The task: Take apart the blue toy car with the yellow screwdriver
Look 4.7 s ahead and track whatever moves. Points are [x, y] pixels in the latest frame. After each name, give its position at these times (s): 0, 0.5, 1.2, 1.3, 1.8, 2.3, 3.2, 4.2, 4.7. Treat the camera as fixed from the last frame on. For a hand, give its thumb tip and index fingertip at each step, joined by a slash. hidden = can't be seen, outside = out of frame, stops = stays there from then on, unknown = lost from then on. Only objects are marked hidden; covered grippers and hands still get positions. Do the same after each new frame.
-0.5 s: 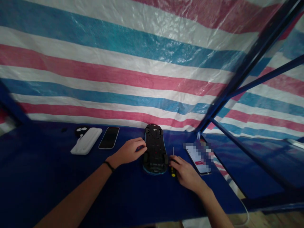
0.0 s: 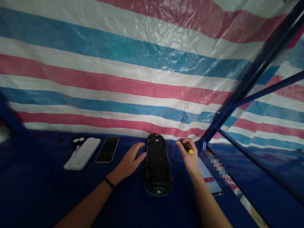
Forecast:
blue toy car: [157, 165] [158, 165] [158, 165] [158, 165] [158, 164] [158, 165] [158, 164] [152, 154] [120, 196]
yellow and black screwdriver: [186, 146] [181, 147] [173, 151] [173, 151] [175, 150] [183, 148] [183, 148] [180, 150] [177, 152]
left hand: [144, 152]/[145, 145] [149, 149]/[146, 139] [151, 153]/[148, 139] [151, 153]/[149, 139] [152, 153]/[151, 139] [147, 150]/[147, 144] [148, 156]/[148, 150] [137, 172]/[139, 144] [97, 202]/[120, 181]
right hand: [178, 143]/[183, 145] [175, 143]/[176, 142] [166, 149]/[166, 149] [165, 149]/[166, 149] [167, 148]/[170, 147] [177, 146]/[182, 146] [176, 145]/[178, 144] [172, 148]/[176, 148] [170, 155]/[173, 150]

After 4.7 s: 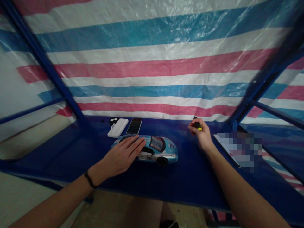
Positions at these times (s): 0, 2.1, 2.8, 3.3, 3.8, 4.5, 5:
blue toy car: [146, 149] hidden hidden [140, 160] [190, 173] [78, 151] [98, 154]
yellow and black screwdriver: [197, 125] [197, 128] [213, 135] outside outside outside outside
right hand: [189, 126]/[193, 123] [189, 130]/[191, 127] [200, 135]/[204, 131] [249, 218]/[249, 209] outside [229, 220]/[237, 215] [246, 217]/[257, 215]

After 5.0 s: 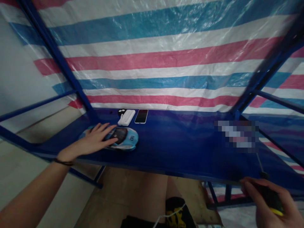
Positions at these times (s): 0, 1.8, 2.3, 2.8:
blue toy car: [111, 137] [69, 140] [74, 136] [144, 130]
yellow and black screwdriver: [268, 193] hidden hidden [243, 165]
left hand: [125, 141]/[122, 127] [62, 148]/[75, 128] [69, 143]/[78, 126] [152, 139]/[146, 122]

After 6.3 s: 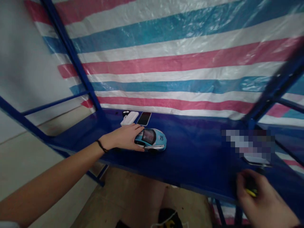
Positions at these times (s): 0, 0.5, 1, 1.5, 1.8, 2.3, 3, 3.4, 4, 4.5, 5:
blue toy car: [142, 139] [186, 134] [184, 133] [183, 133] [182, 128] [182, 131] [180, 135] [180, 134] stops
yellow and black screwdriver: [251, 183] [255, 184] [231, 127] [204, 122] [217, 116] [203, 119] [215, 117] [227, 111] [222, 123] [216, 118] [207, 114]
left hand: [143, 150]/[145, 130] [202, 145]/[190, 125] [195, 144]/[193, 123] [190, 145]/[193, 123] [191, 136]/[190, 119] unknown
right hand: [244, 173]/[246, 170] [248, 175]/[241, 170] [217, 127]/[220, 128] [195, 122]/[199, 124] [207, 115]/[212, 117] [196, 116]/[199, 121] [207, 113]/[208, 116] [224, 108]/[229, 112] [214, 117]/[218, 123] [206, 117]/[211, 120] [198, 117]/[204, 109]

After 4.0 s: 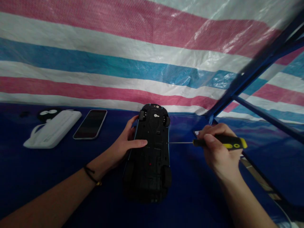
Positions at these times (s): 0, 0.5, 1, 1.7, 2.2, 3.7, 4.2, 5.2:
yellow and black screwdriver: [214, 142] [206, 135] [196, 131] [193, 131] [195, 130] [197, 128] [195, 130] [194, 131]
right hand: [202, 132]/[205, 141] [190, 132]/[197, 135] [181, 134]/[191, 120] [190, 132]/[190, 129] [190, 127]/[189, 123] [183, 127]/[186, 119] [185, 126]/[189, 126] [187, 124]/[190, 128]

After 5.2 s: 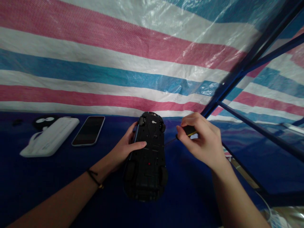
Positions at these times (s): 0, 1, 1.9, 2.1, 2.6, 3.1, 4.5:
right hand: [180, 127]/[182, 131] [178, 137]/[176, 132] [177, 133]/[174, 122] [176, 132]/[174, 123] [176, 133]/[174, 124] [176, 134]/[174, 124] [179, 133]/[178, 128]

